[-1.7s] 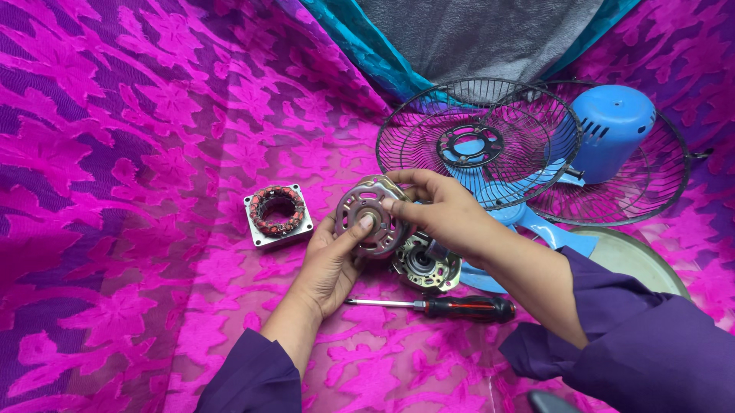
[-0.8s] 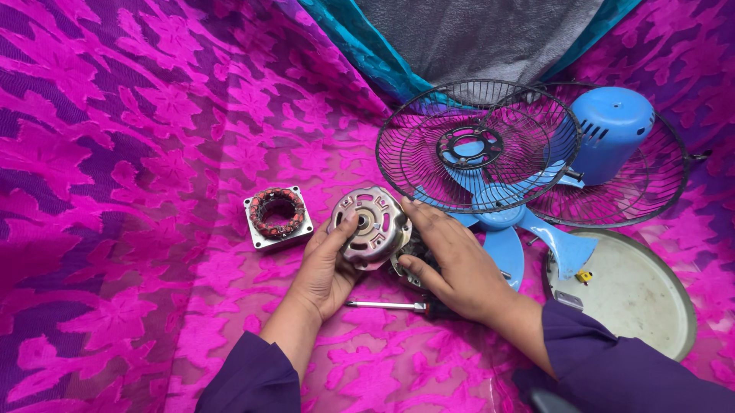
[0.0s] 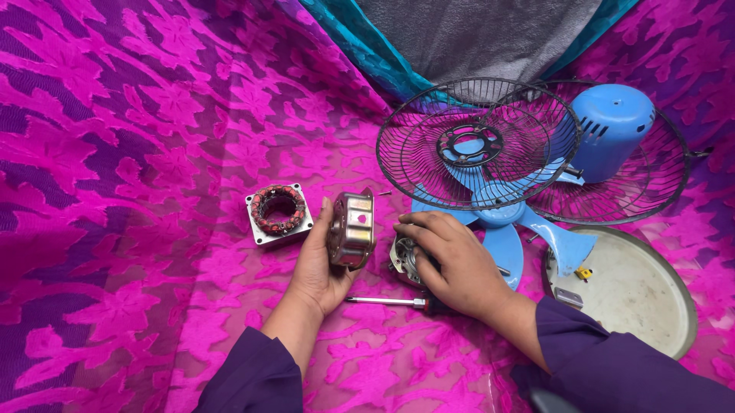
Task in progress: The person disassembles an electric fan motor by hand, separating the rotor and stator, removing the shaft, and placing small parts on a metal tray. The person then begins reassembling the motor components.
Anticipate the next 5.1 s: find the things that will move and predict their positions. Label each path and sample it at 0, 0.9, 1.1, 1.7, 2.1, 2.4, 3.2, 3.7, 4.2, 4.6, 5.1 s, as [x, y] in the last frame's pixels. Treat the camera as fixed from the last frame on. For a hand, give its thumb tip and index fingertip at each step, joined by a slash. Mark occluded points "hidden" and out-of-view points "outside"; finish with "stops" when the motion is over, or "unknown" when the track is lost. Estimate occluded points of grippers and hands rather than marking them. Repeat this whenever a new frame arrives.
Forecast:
round metal motor end cover: [353, 229] [301, 177] [292, 172] [320, 176] [340, 179] stops
black wire fan grille: [477, 145] [477, 145] [477, 145] [477, 145] [477, 145] [477, 145] [477, 145] [489, 139] [487, 142] [413, 156] [357, 165]
left hand: [325, 202]/[351, 206] [316, 175]/[273, 146] [317, 192]/[259, 144] [329, 219]/[309, 141] [345, 215]/[350, 163] [358, 237]/[363, 195] [378, 257]/[379, 211] [404, 270]/[402, 216] [407, 269]/[390, 219] [403, 273]/[385, 220] [398, 267]/[375, 222]
right hand: [417, 254]/[399, 225] [413, 253]/[397, 229] [414, 251]/[397, 228] [415, 252]/[398, 228] [414, 253]/[395, 229] [411, 251]/[392, 225] [424, 231]/[420, 210] [477, 180]/[451, 207] [496, 186]/[464, 203] [437, 207]/[414, 225] [393, 184]/[373, 215]

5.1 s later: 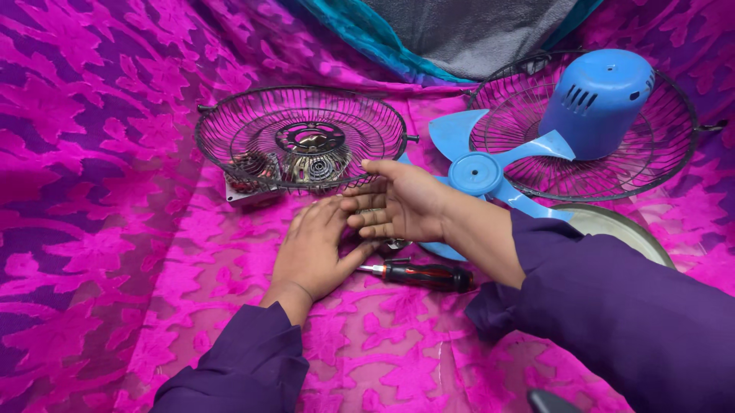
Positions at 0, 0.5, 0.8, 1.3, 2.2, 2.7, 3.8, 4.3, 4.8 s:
silver rotor with shaft: [402, 212] [403, 213] [415, 184] [410, 198] [398, 208] [417, 203] stops
blue plastic fan blade: [474, 173] [474, 173] [474, 173] [474, 173] [474, 173] [496, 172] [482, 80] [609, 34] [670, 14]
left hand: [371, 245]/[349, 202] [372, 245]/[351, 192] [374, 241]/[348, 180] [386, 262]/[337, 165] [380, 246]/[336, 169] [377, 242]/[338, 169] [375, 241]/[338, 168] [437, 209]/[371, 195] [648, 107]/[570, 66]
right hand: [364, 163]/[345, 194] [387, 241]/[387, 193] [412, 194]/[418, 170] [405, 205]/[407, 170] [396, 256]/[402, 192] [510, 213]/[508, 200] [474, 118]/[491, 92] [558, 109]/[617, 54] [625, 99]/[680, 38]

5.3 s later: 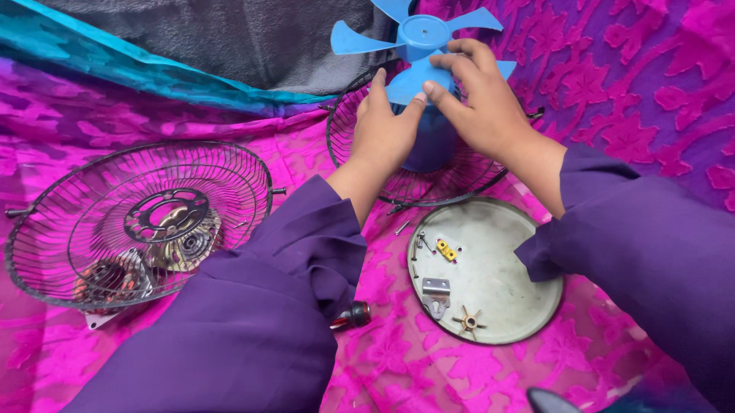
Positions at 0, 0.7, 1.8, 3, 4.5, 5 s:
round metal motor end cover: [262, 273] [262, 273] [262, 273] [262, 273] [274, 282] [283, 274]
blue plastic fan blade: [424, 33] [370, 89] stops
small silver screw: [402, 227] hidden hidden [419, 208] hidden hidden
left hand: [423, 99]/[375, 67] [330, 228]/[312, 186] [284, 299]/[250, 238] [346, 290]/[326, 228] [220, 328]/[196, 298] [226, 329]/[200, 298]
right hand: [431, 90]/[436, 60] [333, 237]/[311, 209] [367, 234]/[356, 220] [404, 225]/[398, 208] [256, 350]/[229, 264] [248, 326]/[236, 260]

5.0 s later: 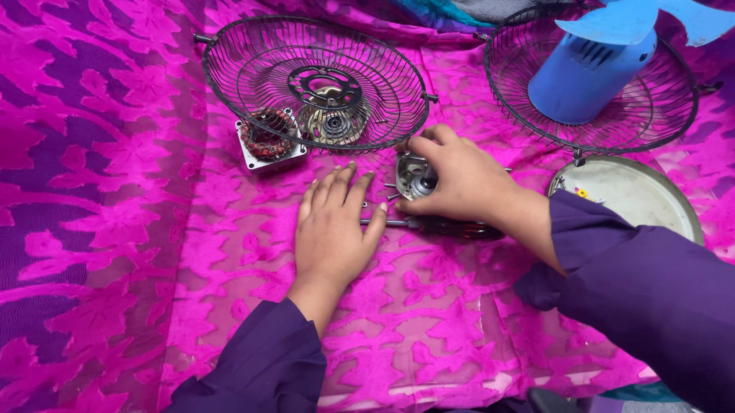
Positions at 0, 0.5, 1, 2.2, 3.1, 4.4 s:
round metal motor end cover: [420, 178] [456, 134] [475, 138] stops
pair of silver bolts: [390, 190] [390, 190] [391, 191] [514, 181] [621, 207] [580, 210]
left hand: [384, 206]/[365, 171] [384, 206]/[366, 171] [360, 202]/[367, 185] [381, 185]/[385, 180] [625, 212]/[631, 195] [394, 207]/[394, 196]
right hand: [402, 212]/[403, 146] [433, 168]/[447, 104] [398, 190]/[388, 175] [517, 178]/[514, 160] [635, 209]/[631, 191] [417, 201]/[410, 190]

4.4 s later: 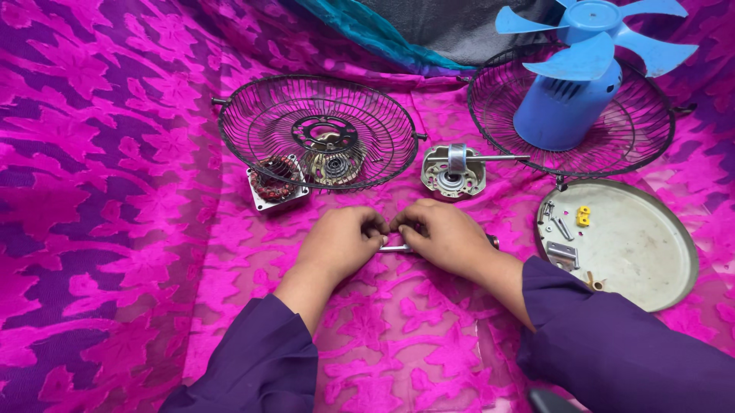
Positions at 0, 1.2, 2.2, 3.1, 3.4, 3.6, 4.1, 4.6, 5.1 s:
small silver screw: [379, 161] [379, 161] hidden hidden hidden hidden hidden hidden [472, 176]
left hand: [382, 240]/[382, 229] [440, 212]/[427, 201] [578, 254]/[574, 233] [368, 188]/[374, 161] [361, 187]/[362, 175] [361, 187]/[361, 172] [371, 188]/[361, 184] [376, 187]/[368, 169] [452, 197]/[444, 160]
right hand: [402, 233]/[396, 223] [447, 225]/[443, 203] [586, 234]/[583, 212] [393, 199]/[386, 184] [383, 183]/[377, 167] [384, 177]/[370, 163] [382, 185]/[371, 172] [384, 187]/[377, 169] [478, 184]/[482, 168]

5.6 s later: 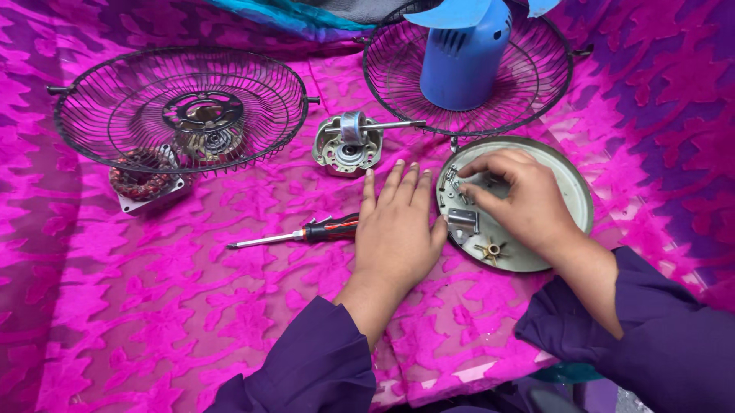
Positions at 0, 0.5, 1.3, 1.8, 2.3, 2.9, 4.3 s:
round metal tray: [514, 204] [540, 201] [444, 220] [395, 225] [458, 222] [511, 214] [519, 198]
bunch of long screws: hidden hidden [555, 165] [555, 165] [578, 162] [675, 168] [675, 168]
left hand: [443, 218]/[423, 170] [477, 223]/[464, 183] [369, 182]/[360, 165] [313, 214]/[337, 222] [382, 191]/[404, 203] [439, 187]/[458, 189] [507, 190]/[453, 158]
right hand: [467, 193]/[470, 176] [588, 163]/[587, 145] [486, 166]/[480, 157] [435, 166]/[425, 162] [527, 176]/[517, 153] [551, 159]/[539, 145] [568, 160]/[563, 146]

